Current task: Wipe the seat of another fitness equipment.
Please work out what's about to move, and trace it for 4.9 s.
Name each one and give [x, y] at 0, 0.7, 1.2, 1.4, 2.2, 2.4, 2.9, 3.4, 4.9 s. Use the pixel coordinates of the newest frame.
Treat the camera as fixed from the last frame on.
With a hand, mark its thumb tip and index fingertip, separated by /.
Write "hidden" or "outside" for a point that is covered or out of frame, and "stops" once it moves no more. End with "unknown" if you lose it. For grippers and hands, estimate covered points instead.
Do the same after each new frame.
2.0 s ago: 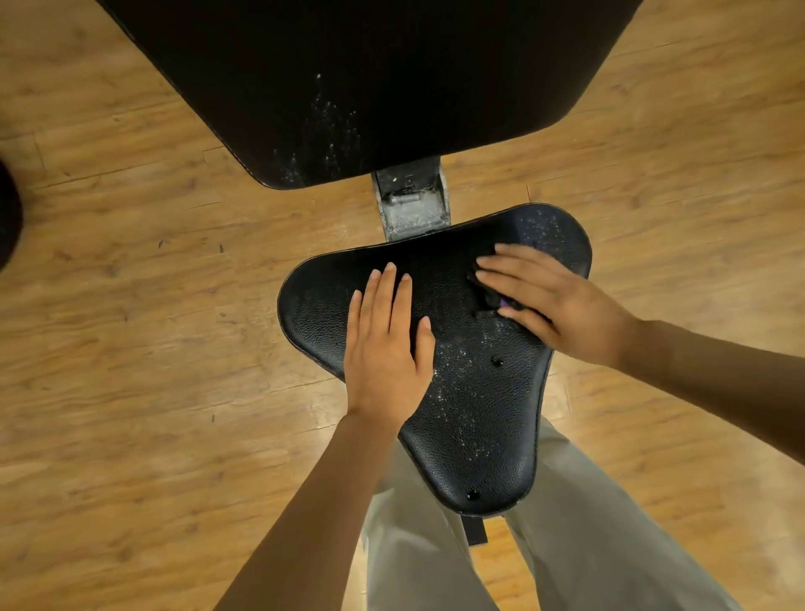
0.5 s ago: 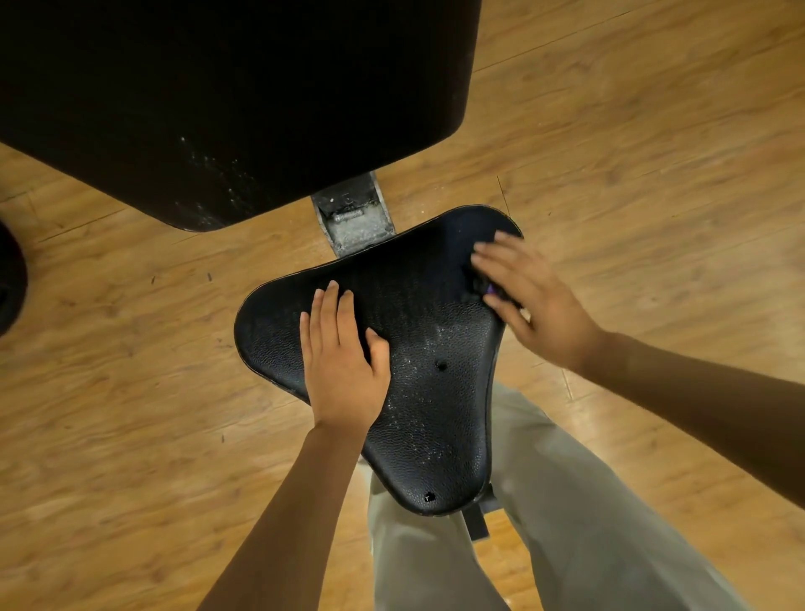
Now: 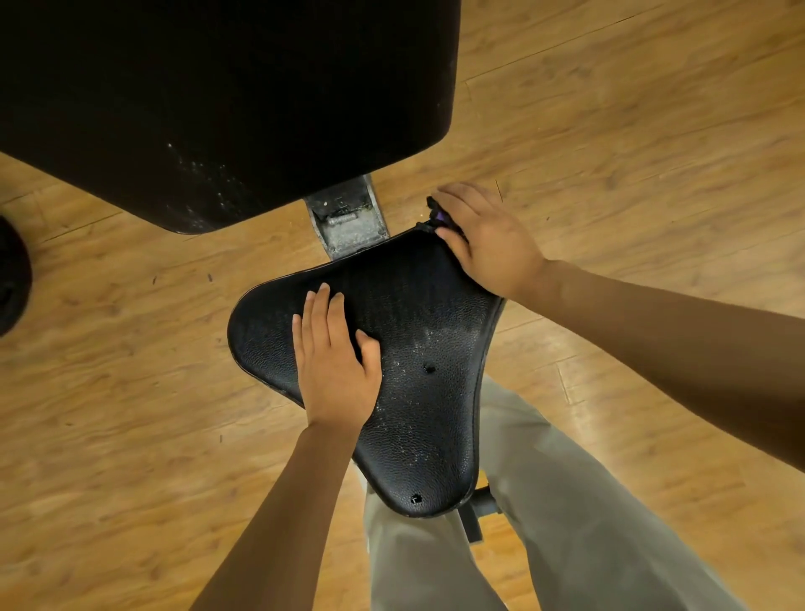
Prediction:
dark gray cleaning cloth: [443, 217] [446, 257] [442, 367] [445, 357] [451, 378] [451, 384] [467, 282] [453, 408] [426, 444]
left hand: [356, 328]/[335, 295] [354, 326]/[334, 294] [353, 326]/[334, 294] [353, 325]/[335, 293] [356, 335]/[334, 293] [358, 342]/[339, 298] [357, 344]/[342, 299] [358, 347]/[338, 302] [315, 378]/[308, 338]
right hand: [441, 227]/[441, 199] [454, 266]/[440, 237] [448, 372]/[425, 340] [450, 365]/[427, 332] [450, 391]/[451, 348] [449, 399]/[448, 354] [463, 301]/[465, 268] [451, 415]/[431, 376] [424, 450]/[395, 413]

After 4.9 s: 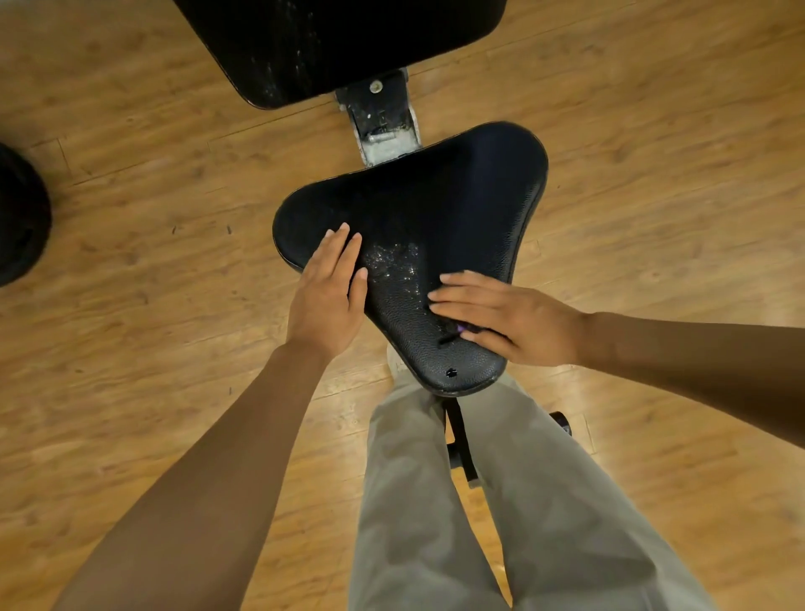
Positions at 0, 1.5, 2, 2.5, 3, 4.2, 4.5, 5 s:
dark gray cleaning cloth: [462, 325] [374, 272] [325, 273] [383, 337] [392, 337] [450, 308] [451, 346] [458, 269]
left hand: [358, 268]/[351, 233] [311, 284]/[312, 248] [301, 286]/[300, 245] [296, 282]/[297, 243] [327, 278]/[307, 247] [379, 284]/[341, 241] stops
right hand: [461, 329]/[433, 299] [371, 281]/[352, 254] [328, 284]/[313, 257] [387, 340]/[359, 325] [391, 342]/[366, 319] [442, 318]/[435, 279] [449, 347]/[450, 311] [441, 287]/[444, 250]

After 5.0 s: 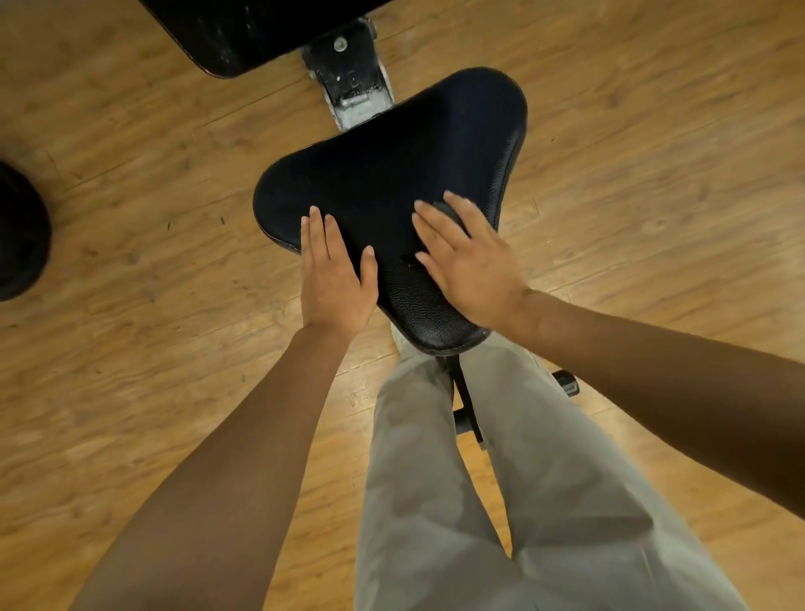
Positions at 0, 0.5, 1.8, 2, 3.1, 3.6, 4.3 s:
dark gray cleaning cloth: [440, 227] [451, 295] [422, 227] [430, 285] [337, 290] [312, 311] [296, 266]
left hand: [363, 244]/[320, 214] [362, 241]/[320, 214] [346, 257]/[333, 217] [341, 259]/[335, 216] [301, 251]/[300, 208] [274, 266]/[278, 222] [268, 228]/[258, 194]
right hand: [424, 247]/[425, 209] [457, 304]/[433, 290] [400, 247]/[408, 191] [405, 307]/[416, 261] [341, 308]/[319, 275] [309, 325]/[310, 295] [296, 270]/[291, 254]

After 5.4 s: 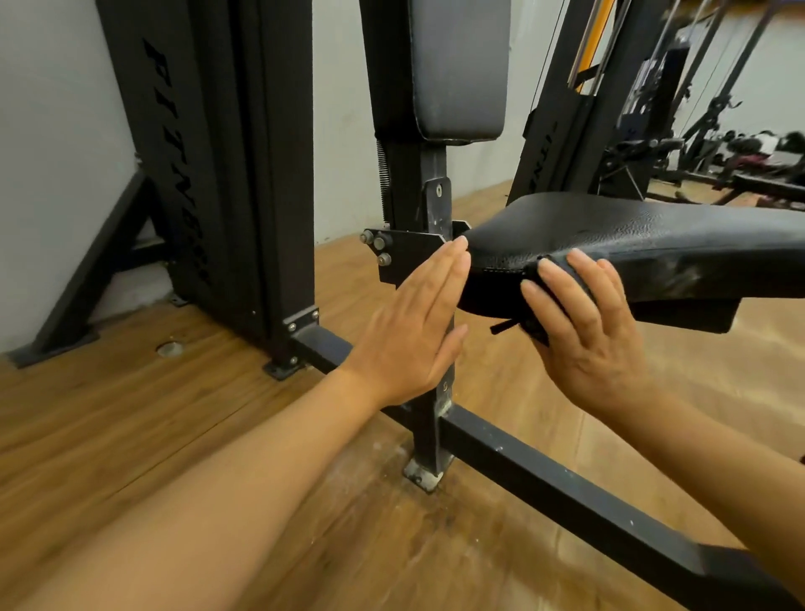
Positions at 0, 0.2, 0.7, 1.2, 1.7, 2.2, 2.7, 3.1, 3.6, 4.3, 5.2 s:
dark gray cleaning cloth: [541, 296] [518, 281] [569, 270] [547, 274] [624, 270] [749, 270] [637, 261] outside [732, 251] [761, 249] outside
left hand: [463, 316]/[456, 247] [459, 311]/[454, 248] [484, 293]/[473, 240] [499, 291]/[500, 240] [533, 281]/[529, 237] [534, 285]/[521, 239] [539, 283]/[521, 241] [583, 276]/[565, 239] stops
right hand: [534, 302]/[539, 264] [497, 301]/[512, 254] [555, 289]/[576, 240] [534, 301]/[539, 258] [582, 292]/[614, 247] [727, 295]/[747, 245] [605, 287]/[632, 237] [760, 272]/outside [699, 283]/[733, 228] [724, 280]/[734, 233] [784, 269]/outside

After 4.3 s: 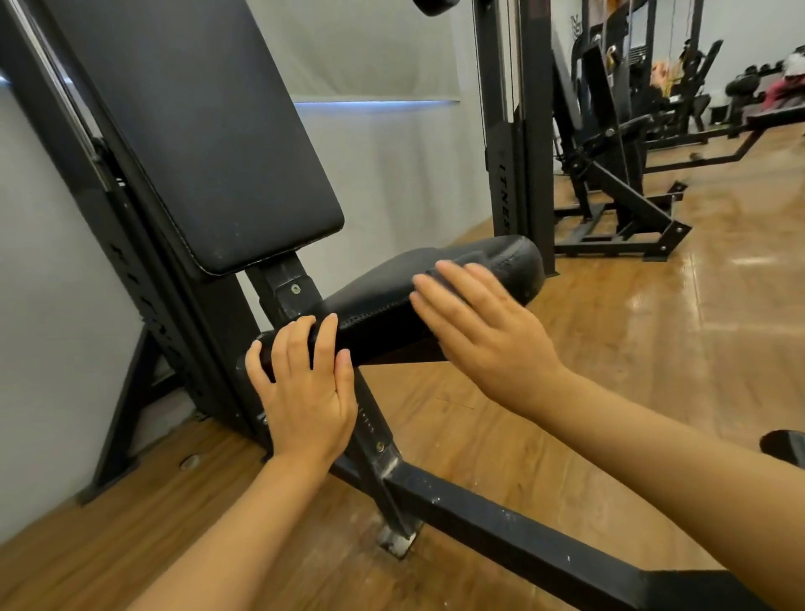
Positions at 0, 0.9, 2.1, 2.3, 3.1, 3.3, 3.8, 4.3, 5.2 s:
dark gray cleaning cloth: [455, 285] [502, 276] [482, 245] [557, 54] outside outside outside outside [590, 83]
left hand: [336, 349]/[322, 316] [337, 350]/[320, 316] [294, 235]/[299, 251] [270, 132]/[272, 146] outside outside outside outside [639, 115]/[570, 152]
right hand: [440, 317]/[421, 281] [477, 296]/[477, 254] [395, 206]/[433, 249] [435, 35]/[488, 110] outside outside outside outside [576, 59]/[559, 89]

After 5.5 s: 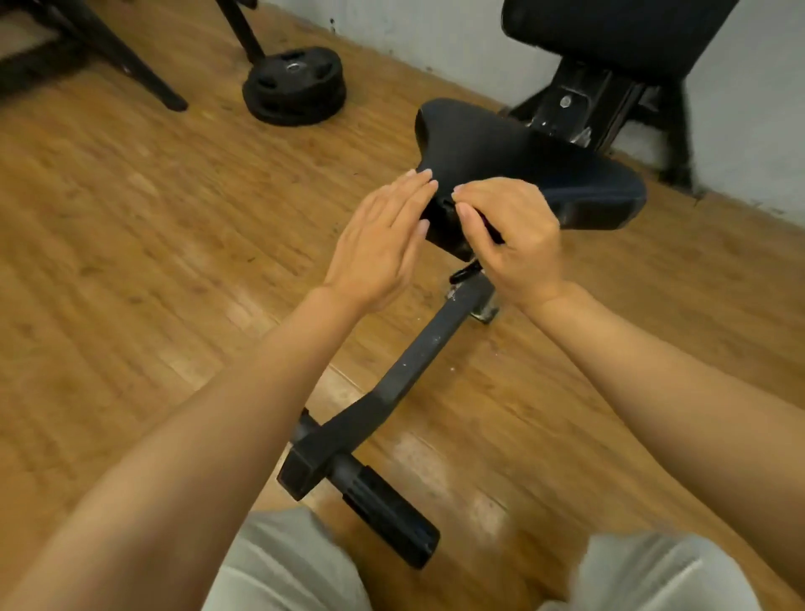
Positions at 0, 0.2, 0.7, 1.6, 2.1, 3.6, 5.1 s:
dark gray cleaning cloth: [475, 227] [443, 235] [471, 219] [471, 217] [510, 214] [543, 201] [584, 193]
left hand: [419, 220]/[426, 182] [408, 220]/[417, 178] [416, 220]/[424, 180] [441, 229]/[440, 187] [474, 224]/[474, 190] [495, 213]/[482, 185] [527, 196]/[511, 177]
right hand: [469, 192]/[460, 189] [433, 213]/[434, 195] [464, 233]/[463, 206] [457, 238]/[446, 220] [485, 236]/[491, 221] [521, 215]/[532, 178] [566, 204]/[570, 165]

